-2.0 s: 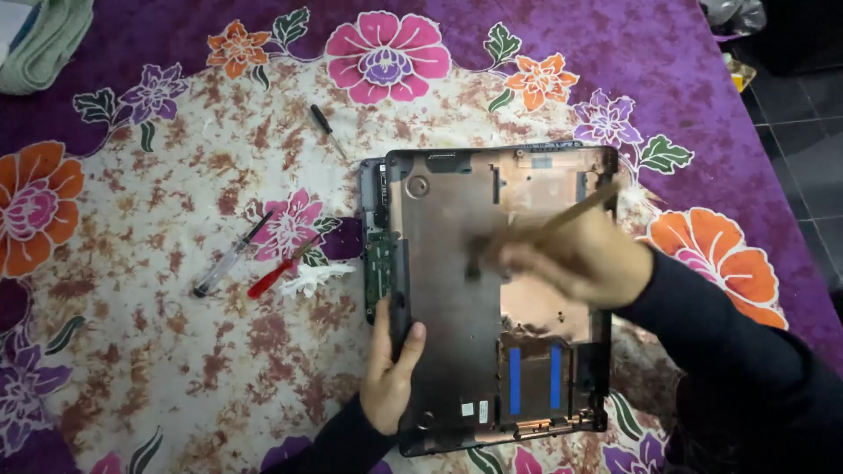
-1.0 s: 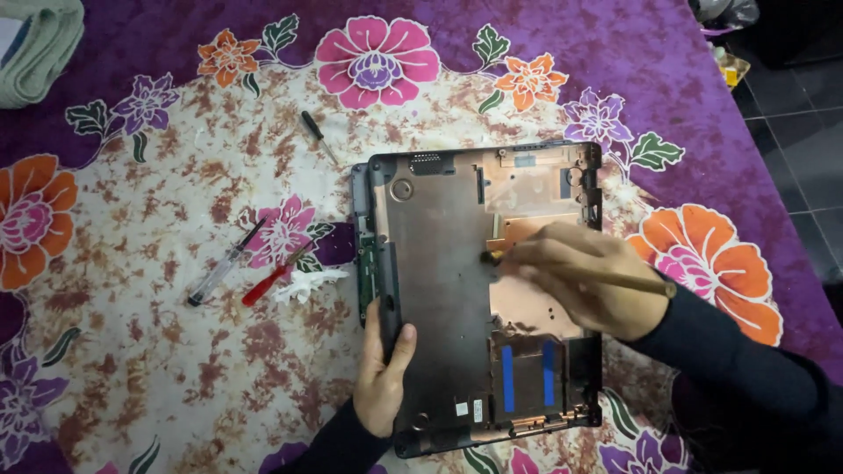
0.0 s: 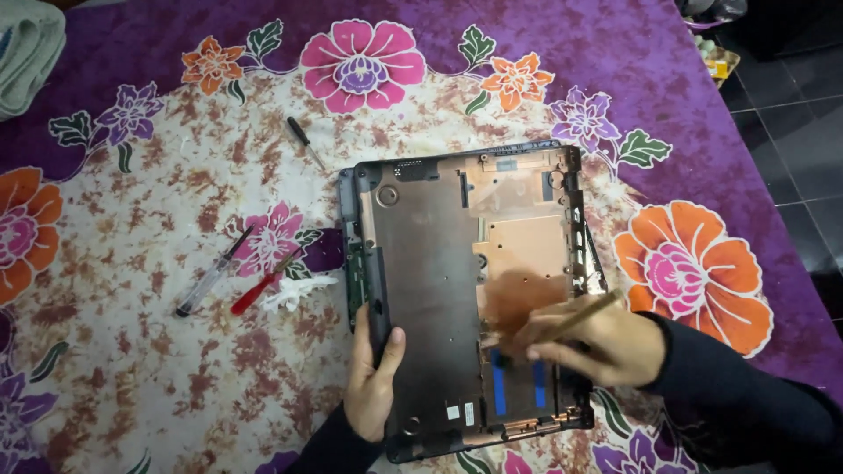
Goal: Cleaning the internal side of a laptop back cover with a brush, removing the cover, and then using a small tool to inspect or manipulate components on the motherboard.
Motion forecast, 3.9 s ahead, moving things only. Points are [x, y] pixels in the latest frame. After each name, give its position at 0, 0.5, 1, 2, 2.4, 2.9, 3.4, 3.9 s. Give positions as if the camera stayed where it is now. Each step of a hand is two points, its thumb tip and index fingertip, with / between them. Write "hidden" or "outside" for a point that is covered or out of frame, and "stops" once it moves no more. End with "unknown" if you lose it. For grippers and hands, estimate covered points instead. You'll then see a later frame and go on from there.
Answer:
laptop back cover with copper lining: [474, 302] [472, 300] [464, 296] [260, 223] [327, 214] [402, 247] [432, 197] [393, 204]
wooden-handled brush: [560, 325] [590, 297] [623, 274] [520, 350] [497, 354] stops
left hand: [396, 328]/[381, 292] [394, 328]/[376, 294] [389, 325]/[370, 292] [195, 290]/[171, 264] [246, 263]/[225, 237] [306, 246]/[267, 216] [349, 279]/[344, 261] [321, 239]/[308, 228]
right hand: [534, 354]/[521, 351] [560, 332]/[539, 335] [590, 301]/[572, 290] [523, 360]/[513, 336] [510, 332]/[496, 319] [550, 208]/[513, 204] [520, 220]/[535, 238] [584, 224]/[588, 203]

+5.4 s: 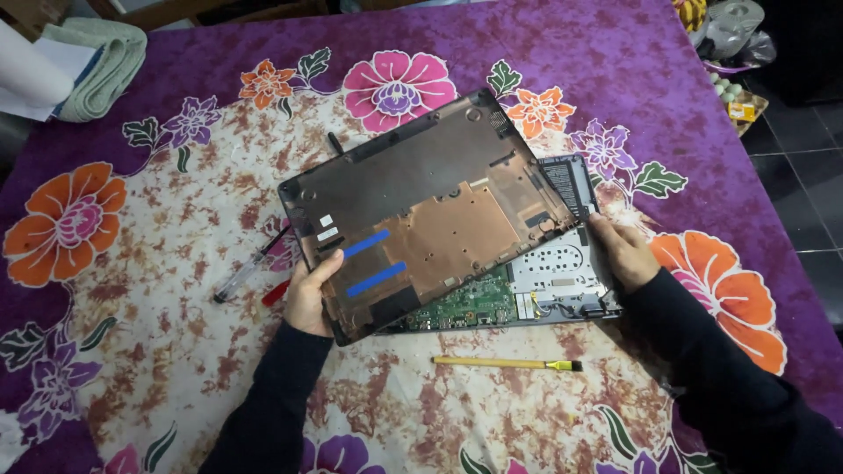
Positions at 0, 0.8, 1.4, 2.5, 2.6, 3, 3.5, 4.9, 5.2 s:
laptop back cover with copper lining: [428, 215] [339, 251] [476, 296] hidden hidden hidden hidden hidden hidden
wooden-handled brush: [507, 363] [507, 363] [507, 363] [507, 363] [507, 363] [507, 363] [507, 363] [575, 239] [572, 236]
laptop with exposed motherboard and battery: [507, 266] [605, 103] [511, 190] [481, 239] [481, 239] [479, 241] stops
left hand: [359, 230]/[345, 228] [228, 290]/[233, 263] [346, 225]/[367, 231] [368, 238]/[359, 230] [366, 241]/[359, 229] [370, 244]/[361, 229] [367, 248]/[357, 229] [369, 265]/[360, 231] [369, 266]/[361, 232]
right hand: [585, 213]/[578, 231] [722, 143]/[735, 112] [642, 168]/[626, 186] [584, 201]/[576, 219] [589, 201]/[581, 213] [588, 209]/[592, 214] [579, 218]/[592, 225] [564, 237]/[556, 243] [566, 235]/[556, 243]

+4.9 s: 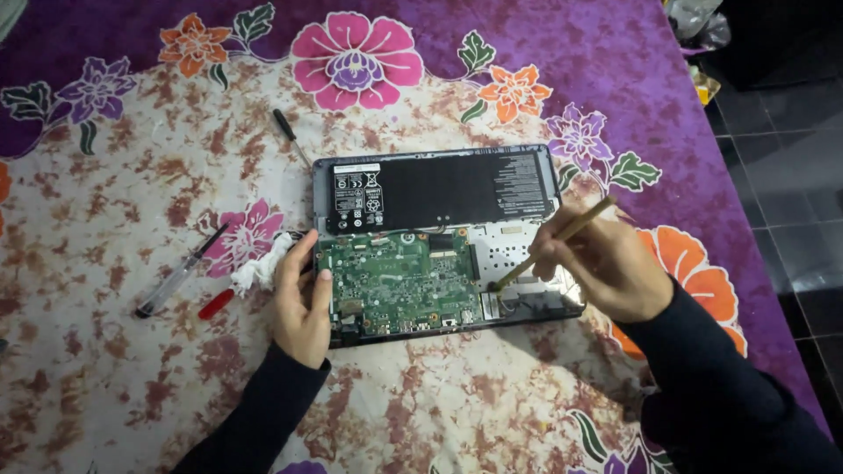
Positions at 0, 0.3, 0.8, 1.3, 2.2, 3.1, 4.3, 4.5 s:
wooden-handled brush: [551, 244] [548, 242] [539, 271] [554, 267] [543, 225] [532, 221] [564, 234] [574, 224]
left hand: [323, 270]/[311, 231] [323, 271]/[312, 233] [322, 273]/[310, 234] [325, 273]/[312, 236] [322, 272]/[313, 240] [322, 272]/[314, 240] [321, 275]/[262, 236] [321, 275]/[265, 237]
right hand: [542, 245]/[532, 251] [544, 244]/[533, 252] [527, 277]/[527, 284] [542, 267]/[553, 281] [530, 224]/[526, 235] [521, 220]/[517, 234] [562, 232]/[565, 246] [571, 224]/[565, 224]

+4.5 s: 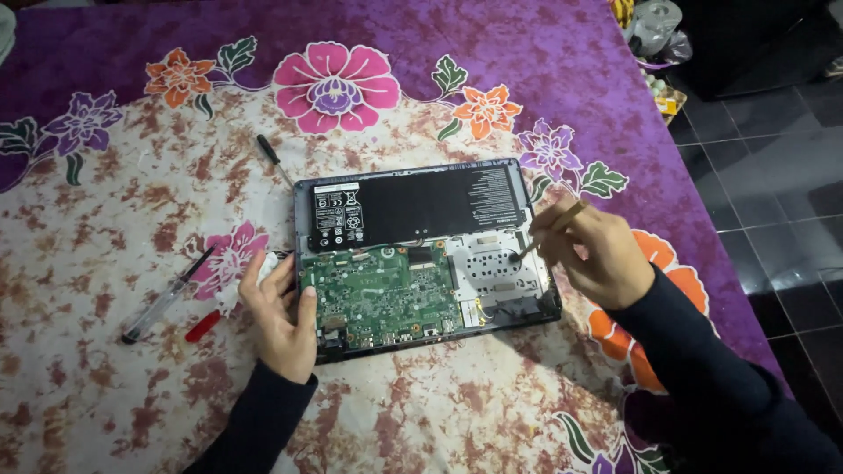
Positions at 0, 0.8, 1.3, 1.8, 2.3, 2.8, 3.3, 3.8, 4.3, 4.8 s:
wooden-handled brush: [547, 232] [567, 214] [569, 204] [574, 199] [553, 218] [536, 230] [560, 229] [577, 236] [570, 251] [571, 243]
left hand: [308, 293]/[252, 258] [306, 294]/[264, 261] [307, 292]/[266, 259] [307, 291]/[268, 260] [307, 290]/[270, 259] [308, 291]/[273, 260] stops
right hand: [542, 231]/[536, 231] [564, 205]/[565, 218] [555, 196]/[552, 207] [565, 192]/[559, 202] [539, 215]/[533, 221] [520, 225]/[526, 238] [549, 223]/[551, 235] [562, 237]/[566, 246] [570, 252]/[564, 258] [566, 241]/[564, 248]

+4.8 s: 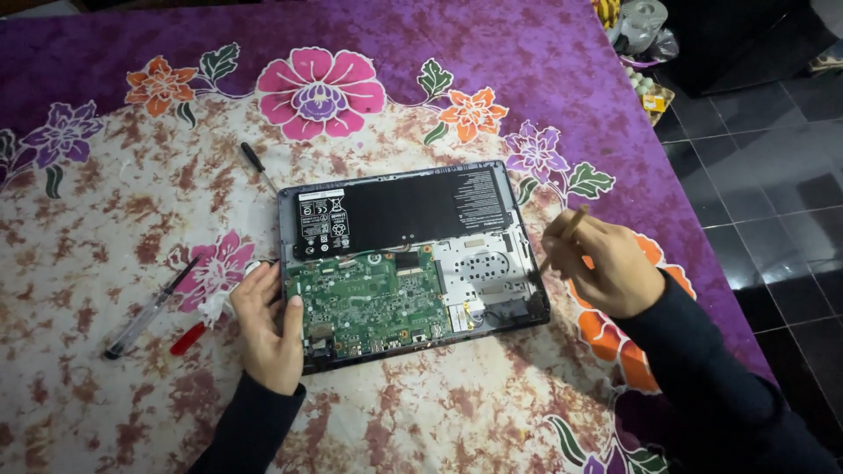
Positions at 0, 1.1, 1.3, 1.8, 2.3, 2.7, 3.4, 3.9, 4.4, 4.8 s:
wooden-handled brush: [557, 245] [549, 204] [555, 197] [551, 215] [544, 218] [537, 260] [549, 276] [545, 276] [535, 263] [517, 268]
right hand: [553, 243]/[551, 250] [539, 202]/[538, 209] [545, 194]/[543, 200] [547, 210]/[540, 225] [542, 215]/[535, 230] [531, 265]/[526, 278] [545, 281]/[539, 288] [540, 281]/[530, 286] [532, 265]/[522, 274] [509, 273]/[498, 279]

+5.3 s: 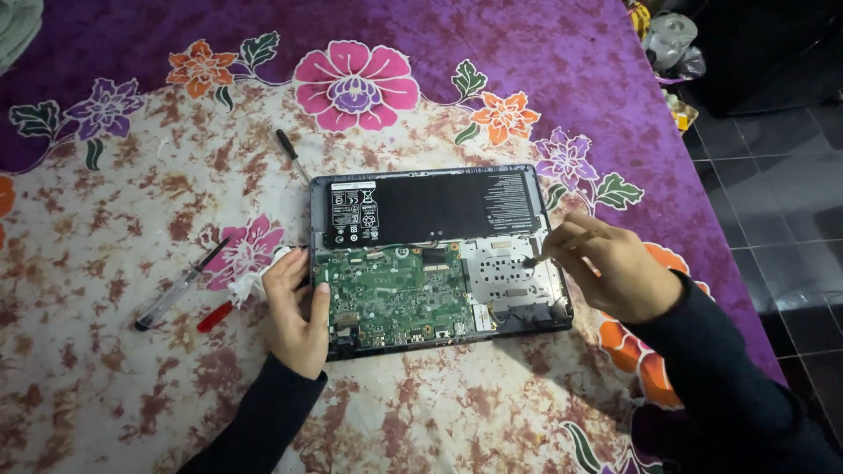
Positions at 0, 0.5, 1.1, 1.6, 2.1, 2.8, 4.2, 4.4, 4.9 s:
wooden-handled brush: [557, 249] [531, 265] [528, 291] [552, 286] [546, 290] [535, 312] [580, 285] [582, 294] [585, 315]
right hand: [547, 251]/[558, 262] [522, 268]/[526, 278] [518, 296]/[515, 302] [535, 297]/[536, 308] [539, 294]/[547, 309] [538, 318]/[533, 329] [570, 290]/[577, 303] [571, 302]/[576, 321] [575, 325]/[553, 329]

